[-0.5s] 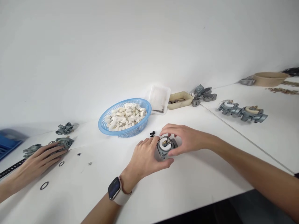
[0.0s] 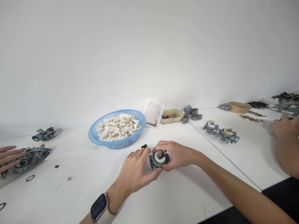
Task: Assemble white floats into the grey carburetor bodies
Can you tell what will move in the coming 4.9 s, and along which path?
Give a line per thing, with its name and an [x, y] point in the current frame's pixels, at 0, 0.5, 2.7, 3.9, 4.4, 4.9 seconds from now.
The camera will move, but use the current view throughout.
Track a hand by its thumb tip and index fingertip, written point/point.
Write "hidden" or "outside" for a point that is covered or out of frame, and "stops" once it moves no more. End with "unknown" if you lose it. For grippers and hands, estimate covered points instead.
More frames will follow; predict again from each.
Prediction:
grey carburetor body with white float fitted: [160, 159] [236, 143] hidden hidden [223, 136] [223, 136]
grey carburetor body: [20, 164] hidden outside outside [143, 171] [142, 166]
left hand: [159, 167]/[152, 158] [161, 170]/[155, 160] [8, 170]/[2, 168] [20, 148]/outside [141, 183]/[136, 168] [150, 176]/[140, 162]
right hand: [163, 171]/[154, 157] [233, 147]/[225, 137] unknown

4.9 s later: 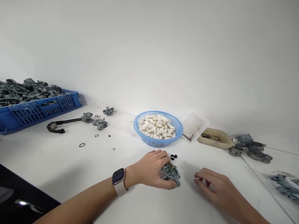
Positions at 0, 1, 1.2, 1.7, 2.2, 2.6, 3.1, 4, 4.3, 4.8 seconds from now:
grey carburetor body: [170, 174] [166, 177] [165, 177] [164, 177] [164, 177] [167, 178] [169, 179] [170, 175] stops
white plastic float: hidden hidden [164, 129] [170, 135] [173, 162] [171, 174] [171, 176] [169, 178] stops
left hand: [175, 189]/[168, 168] [163, 195]/[173, 164] [165, 198]/[172, 165] [176, 189]/[171, 164] [170, 161]/[178, 154] [177, 186]/[168, 169] [180, 191]/[166, 173] [177, 196]/[165, 173] stops
right hand: [197, 179]/[196, 182] [170, 129]/[168, 129] [164, 131]/[161, 129] [172, 135]/[171, 130] [176, 163]/[175, 149] [214, 151]/[213, 145] [197, 140]/[197, 138] [186, 139]/[188, 138] stops

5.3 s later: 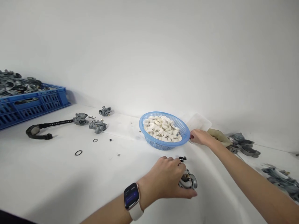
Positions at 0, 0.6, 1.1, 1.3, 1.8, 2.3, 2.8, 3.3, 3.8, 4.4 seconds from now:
white plastic float: [186, 182] [184, 181] [184, 180] [184, 181] [184, 180] [184, 180] [184, 180] [182, 177] [185, 175] [185, 175]
small metal hinge pin: hidden hidden hidden hidden hidden hidden [193, 134] [191, 167] stops
left hand: [198, 199]/[179, 178] [194, 196]/[180, 177] [194, 195]/[180, 177] [194, 195]/[180, 177] [194, 195]/[180, 177] [195, 196]/[181, 177] [195, 195]/[180, 177] [191, 192]/[185, 176] [187, 184]/[187, 173] [185, 182]/[188, 175]
right hand: [190, 140]/[191, 137] [191, 140]/[192, 137] [189, 139]/[190, 136] [191, 138]/[192, 135] [189, 139]/[189, 136] [188, 139]/[188, 136] [192, 135]/[193, 136] [193, 167]/[191, 166] [194, 168]/[191, 167] [193, 169]/[189, 169]

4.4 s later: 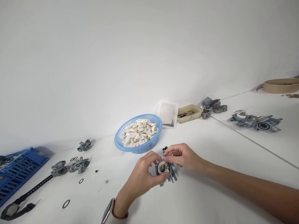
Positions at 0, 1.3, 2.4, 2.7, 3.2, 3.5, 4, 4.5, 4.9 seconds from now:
small metal hinge pin: [165, 159] [165, 159] [167, 164] stops
right hand: [164, 159]/[164, 160] [165, 160]/[163, 160] [168, 169]/[166, 163] stops

